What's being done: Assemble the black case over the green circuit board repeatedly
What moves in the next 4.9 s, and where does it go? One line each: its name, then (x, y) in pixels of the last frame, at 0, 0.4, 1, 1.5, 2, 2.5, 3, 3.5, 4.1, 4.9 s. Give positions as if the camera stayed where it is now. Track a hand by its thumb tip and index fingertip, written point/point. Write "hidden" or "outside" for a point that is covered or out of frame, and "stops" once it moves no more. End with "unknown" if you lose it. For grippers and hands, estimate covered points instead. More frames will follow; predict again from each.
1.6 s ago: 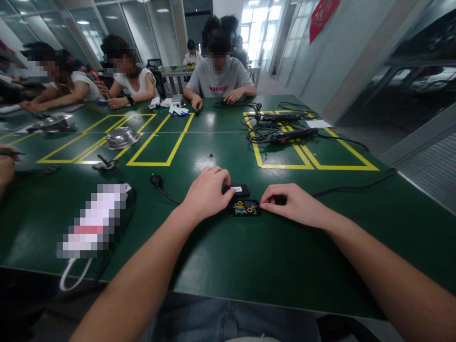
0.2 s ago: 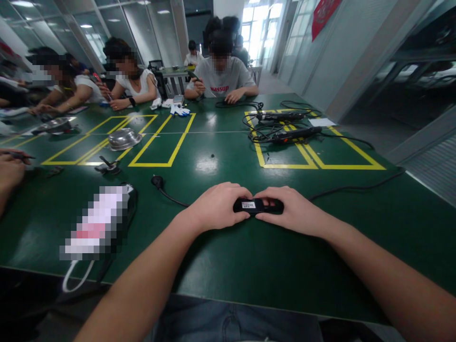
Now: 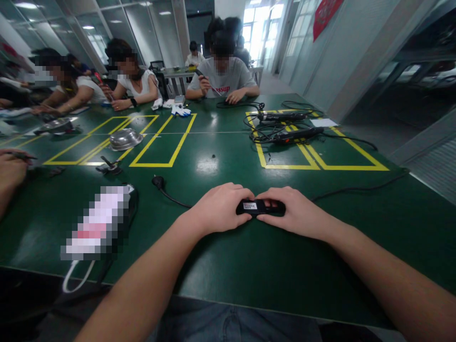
black case cover with white label: (250, 206) (250, 203) (238, 190) (237, 189) (237, 189) (237, 189) (244, 196) (249, 208) (246, 194) (241, 190)
left hand: (249, 215)/(251, 205) (250, 212)/(253, 201) (236, 197)/(234, 198) (236, 208)/(233, 210) (228, 209)/(231, 212) (232, 204)/(235, 206) (241, 203)/(246, 187) (247, 216)/(251, 204) (247, 204)/(249, 188) (235, 209)/(235, 212)
right hand: (258, 216)/(253, 207) (257, 216)/(253, 194) (262, 210)/(263, 210) (261, 209)/(262, 209) (266, 209)/(263, 211) (267, 209)/(264, 212) (262, 214)/(253, 186) (258, 216)/(254, 207) (260, 212)/(256, 190) (262, 210)/(265, 211)

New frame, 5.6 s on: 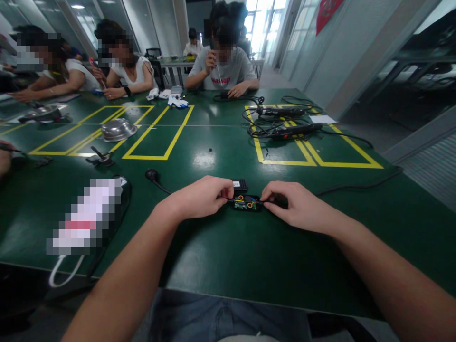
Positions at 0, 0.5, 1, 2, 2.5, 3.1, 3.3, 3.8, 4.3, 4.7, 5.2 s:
black case cover with white label: (237, 185) (237, 185) (235, 185) (246, 199) (246, 200) (245, 198) (243, 198) (229, 181) stops
left hand: (223, 200)/(229, 203) (221, 197)/(226, 204) (225, 189)/(237, 184) (238, 208)/(247, 195) (240, 209)/(246, 197) (239, 209)/(244, 197) (238, 209)/(245, 196) (226, 187)/(224, 186) (233, 203)/(229, 204) (227, 202)/(226, 204) (227, 204)/(225, 205)
right hand: (264, 204)/(262, 205) (263, 203)/(261, 206) (263, 204)/(260, 206) (255, 209)/(253, 199) (254, 209)/(255, 200) (252, 210)/(251, 200) (251, 211)/(250, 198) (254, 205)/(258, 204) (255, 205)/(258, 205) (262, 202)/(262, 206) (261, 203)/(260, 206)

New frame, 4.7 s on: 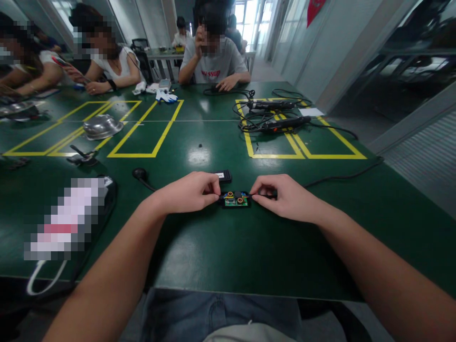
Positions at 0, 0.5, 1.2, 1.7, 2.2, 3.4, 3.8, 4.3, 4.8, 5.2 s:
black case cover with white label: (221, 177) (221, 177) (220, 177) (235, 192) (236, 195) (221, 177) stops
left hand: (217, 198)/(217, 200) (218, 200)/(215, 201) (218, 187)/(219, 193) (234, 199)/(239, 189) (234, 203)/(239, 193) (221, 198)/(218, 199) (223, 198)/(219, 201) (216, 196)/(215, 199) (216, 197)/(209, 203) (217, 200)/(210, 200)
right hand: (252, 197)/(252, 200) (251, 197)/(250, 200) (251, 199)/(252, 201) (258, 199)/(245, 177) (244, 204)/(242, 194) (248, 199)/(250, 199) (247, 199)/(249, 199) (252, 198)/(252, 200) stops

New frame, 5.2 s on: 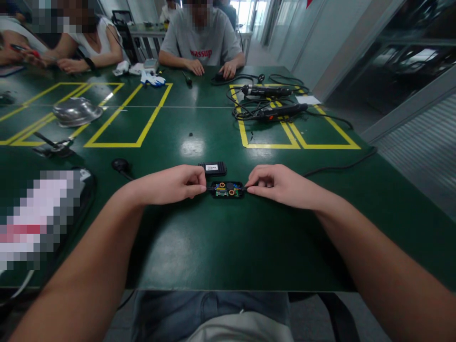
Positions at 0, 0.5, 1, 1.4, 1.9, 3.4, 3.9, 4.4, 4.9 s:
black case cover with white label: (212, 169) (212, 169) (212, 169) (211, 169) (227, 185) (212, 168) stops
left hand: (208, 193)/(200, 194) (206, 191)/(197, 194) (203, 191)/(200, 196) (206, 173)/(207, 167) (222, 193)/(229, 179) (208, 174)/(207, 173) (215, 190)/(214, 192) (205, 190)/(207, 191) (203, 190)/(206, 193)
right hand: (246, 191)/(247, 192) (246, 190)/(245, 194) (245, 190)/(246, 194) (245, 189)/(243, 192) (256, 193)/(242, 171) (240, 188)/(242, 189) (241, 190)/(241, 191) (245, 187)/(244, 189) (244, 187)/(243, 190)

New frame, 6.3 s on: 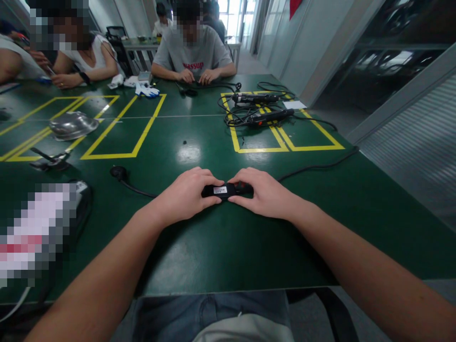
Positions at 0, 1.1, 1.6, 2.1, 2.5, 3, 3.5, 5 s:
black case cover with white label: (220, 191) (208, 176) (203, 174) (203, 174) (203, 174) (203, 174) (203, 174) (222, 194)
left hand: (218, 199)/(223, 189) (209, 190)/(206, 190) (208, 193)/(204, 196) (202, 192)/(206, 196) (201, 192)/(205, 196) (201, 196)/(203, 200) (201, 194)/(200, 203) (220, 202)/(227, 192)
right hand: (229, 199)/(228, 190) (235, 194)/(236, 194) (233, 194)/(237, 194) (242, 192)/(239, 192) (241, 194)/(237, 194) (240, 196)/(238, 198) (240, 195)/(238, 198) (231, 201)/(227, 192)

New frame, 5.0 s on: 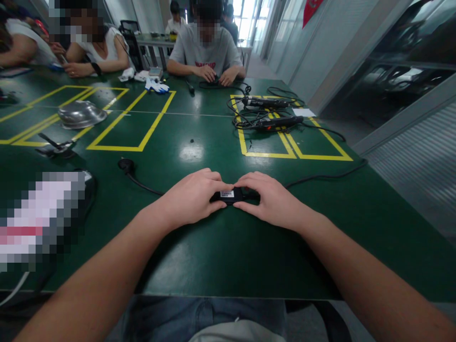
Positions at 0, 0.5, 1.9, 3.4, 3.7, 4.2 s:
black case cover with white label: (227, 195) (227, 194) (210, 172) (227, 193) stops
left hand: (223, 203)/(231, 193) (224, 202)/(233, 190) (211, 196)/(210, 198) (222, 201)/(231, 187) (222, 201)/(230, 191) (222, 201)/(234, 182)
right hand: (234, 203)/(231, 193) (234, 202)/(230, 193) (239, 196)/(240, 197) (244, 202)/(231, 179) (235, 204)/(232, 188) (234, 204)/(233, 193)

